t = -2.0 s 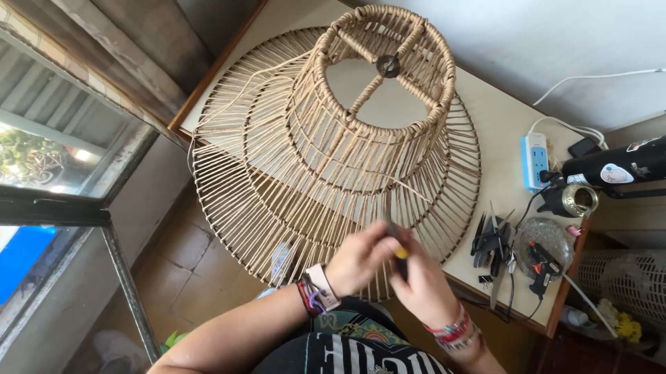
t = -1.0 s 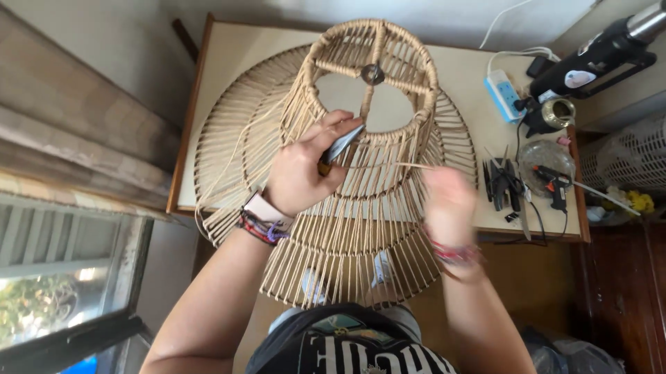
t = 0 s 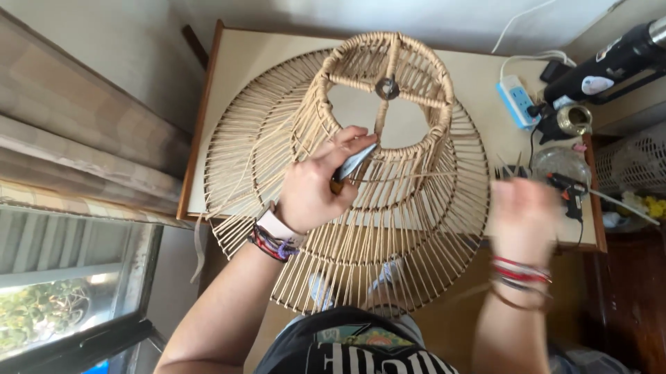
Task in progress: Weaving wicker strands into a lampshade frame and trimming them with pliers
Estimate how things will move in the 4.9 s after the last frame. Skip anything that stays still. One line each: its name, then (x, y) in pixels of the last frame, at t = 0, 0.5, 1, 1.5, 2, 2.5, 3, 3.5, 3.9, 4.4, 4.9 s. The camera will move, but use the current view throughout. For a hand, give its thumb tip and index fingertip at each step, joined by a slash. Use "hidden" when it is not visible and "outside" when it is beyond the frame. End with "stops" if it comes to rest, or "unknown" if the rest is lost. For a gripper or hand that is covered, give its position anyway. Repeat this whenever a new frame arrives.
yellow and black needle-nose pliers: (348, 168) (355, 173) (346, 222) (346, 227) (346, 224) (349, 219) stops
long wicker strand: (447, 175) (455, 178) (412, 176) (411, 178) (462, 171) (446, 172) (405, 177) (441, 167) (440, 168) (463, 169) (408, 175)
left hand: (341, 180)/(374, 145) (344, 191)/(377, 137) (337, 236)/(354, 206) (345, 231)/(344, 207) (337, 225)/(343, 219) (341, 230)/(345, 218) (341, 227)/(344, 216) (341, 228)/(343, 217) (342, 228)/(344, 214) (339, 219)/(344, 215) (341, 218)/(344, 214)
right hand: (499, 183)/(512, 185) (408, 183)/(430, 172) (394, 187)/(406, 182) (409, 178)/(415, 183) (521, 178)/(510, 175) (498, 171)/(502, 170) (394, 182)/(401, 177) (452, 172)/(451, 179) (451, 170)/(450, 177) (534, 166)/(514, 173) (406, 183)/(411, 178)

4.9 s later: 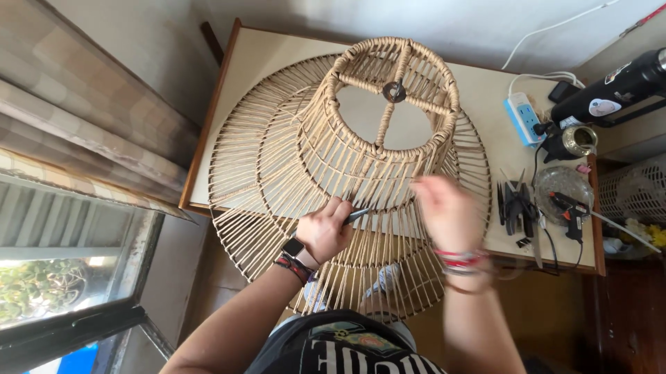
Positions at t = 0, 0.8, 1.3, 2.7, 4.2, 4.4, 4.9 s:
yellow and black needle-nose pliers: (353, 216) (352, 217) (350, 215) (349, 217) (363, 189) (363, 190) (359, 186)
long wicker strand: (414, 180) (419, 182) (422, 179) (419, 188) (408, 179) (408, 179) (395, 194)
left hand: (344, 218)/(347, 214) (344, 226)/(346, 216) (343, 225)/(345, 214) (344, 221)/(346, 214) (362, 198)/(366, 182) (360, 199)/(366, 186) (362, 194)/(366, 181)
right hand: (412, 187)/(416, 183) (421, 180)/(424, 183) (440, 181)/(444, 186) (447, 196)/(450, 196) (421, 179)/(423, 181) (418, 178)/(422, 177) (413, 202)/(412, 219)

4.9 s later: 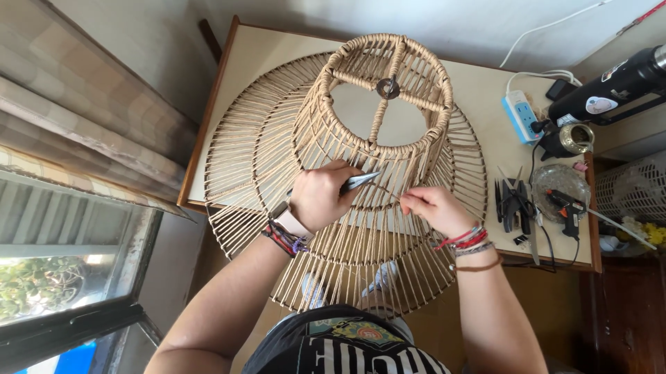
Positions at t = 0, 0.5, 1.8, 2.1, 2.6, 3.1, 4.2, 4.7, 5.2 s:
yellow and black needle-nose pliers: (352, 183) (350, 186) (340, 229) (333, 226) (299, 162) (320, 162) (327, 175) (289, 195) (295, 182)
long wicker strand: (388, 191) (399, 185) (399, 186) (403, 181) (398, 187) (401, 184) (405, 182) (386, 187) (403, 181)
left hand: (355, 191)/(358, 178) (361, 196)/(362, 182) (345, 227)/(352, 210) (337, 230)/(341, 218) (323, 160)/(327, 156) (319, 165)/(325, 166) (327, 183)/(329, 169) (293, 169)/(303, 142) (295, 153)/(310, 131)
right hand: (406, 199)/(405, 216) (415, 184)/(415, 184) (422, 190)/(423, 187) (434, 189)/(432, 183) (430, 201)/(432, 200) (435, 189)/(428, 200) (438, 173)/(430, 191) (404, 186)/(405, 186) (427, 184)/(424, 185)

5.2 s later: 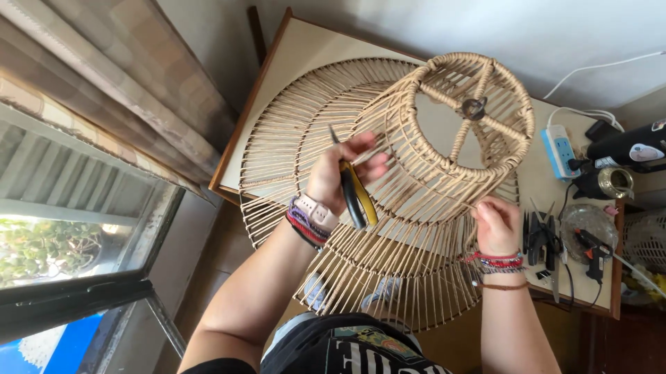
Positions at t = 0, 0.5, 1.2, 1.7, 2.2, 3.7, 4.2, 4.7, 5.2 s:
yellow and black needle-nose pliers: (352, 185) (355, 159) (353, 194) (385, 211) (359, 187) (468, 253) (411, 213) (453, 191) (400, 210)
long wicker strand: (453, 199) (452, 200) (457, 200) (460, 200) (461, 202) (483, 189) (485, 193) (503, 202) (490, 195)
left hand: (357, 157)/(373, 137) (362, 134)/(386, 112) (358, 164)/(373, 137) (388, 186)/(398, 153) (365, 160)/(380, 128) (461, 230)/(436, 179) (426, 213)/(428, 194) (463, 194)/(482, 168) (424, 193)/(426, 166)
right hand: (478, 206)/(474, 207) (471, 211)/(490, 226) (482, 211)/(506, 225) (483, 210)/(506, 225) (489, 211)/(506, 226) (488, 184)/(503, 201) (489, 181)/(505, 197) (512, 189)/(509, 189) (503, 186)/(500, 184)

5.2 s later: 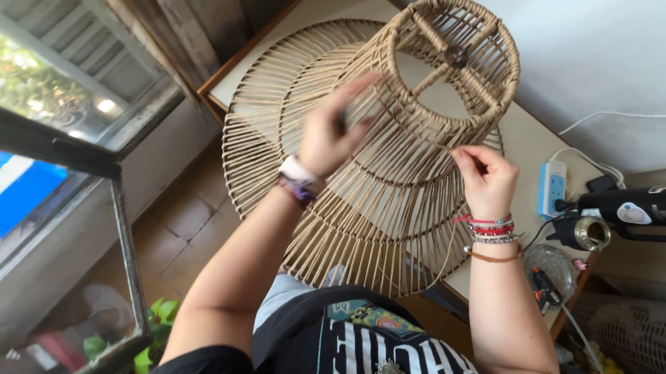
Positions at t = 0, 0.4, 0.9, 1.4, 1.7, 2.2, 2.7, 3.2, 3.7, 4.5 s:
yellow and black needle-nose pliers: (341, 122) (330, 111) (325, 80) (363, 73) (384, 47) (368, 10) (340, 67) (306, 104) (383, 233) (387, 292)
long wicker strand: (435, 143) (413, 116) (374, 40) (374, 40) (374, 40) (374, 40) (381, 78) (418, 166) (438, 268) (431, 327)
left hand: (371, 117)/(378, 79) (347, 112)/(354, 92) (338, 86)/(356, 48) (381, 75)/(387, 32) (398, 53)/(413, 19) (386, 15)/(395, 9) (372, 33)/(396, 31) (337, 87)/(351, 88) (383, 233)/(389, 226) (392, 298)/(404, 289)
right hand: (456, 150)/(456, 151) (438, 142)/(456, 133) (403, 84)/(414, 88) (462, 73)/(476, 52) (469, 75)/(488, 55) (413, 110)/(418, 110) (390, 139)/(388, 139) (433, 221)/(424, 233) (457, 279)/(454, 269) (421, 293)/(416, 293)

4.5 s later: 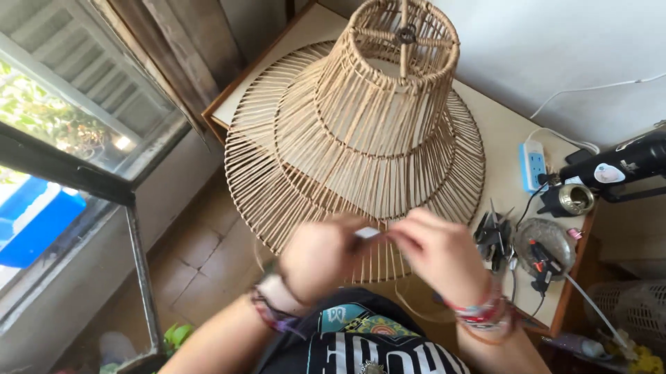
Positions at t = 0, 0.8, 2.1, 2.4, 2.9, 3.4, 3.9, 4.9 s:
yellow and black needle-nose pliers: (362, 237) (266, 156) (231, 125) (214, 129) (260, 158) (281, 170) (344, 169) (382, 208)
long wicker strand: (385, 231) (291, 146) (273, 132) (277, 134) (276, 143) (272, 102) (313, 99) (344, 116)
left hand: (367, 242)/(376, 232) (271, 148)/(260, 145) (243, 141)/(240, 131) (215, 135)/(206, 137) (260, 168)/(269, 160) (297, 130)/(312, 137) (317, 125)/(315, 131) (334, 121)/(342, 113)
right hand: (391, 233)/(386, 233) (357, 202)/(362, 202) (340, 168)/(343, 172) (359, 174)/(367, 175) (331, 168)/(334, 170) (252, 205)/(283, 184) (332, 201)/(326, 180) (379, 225)/(383, 209)

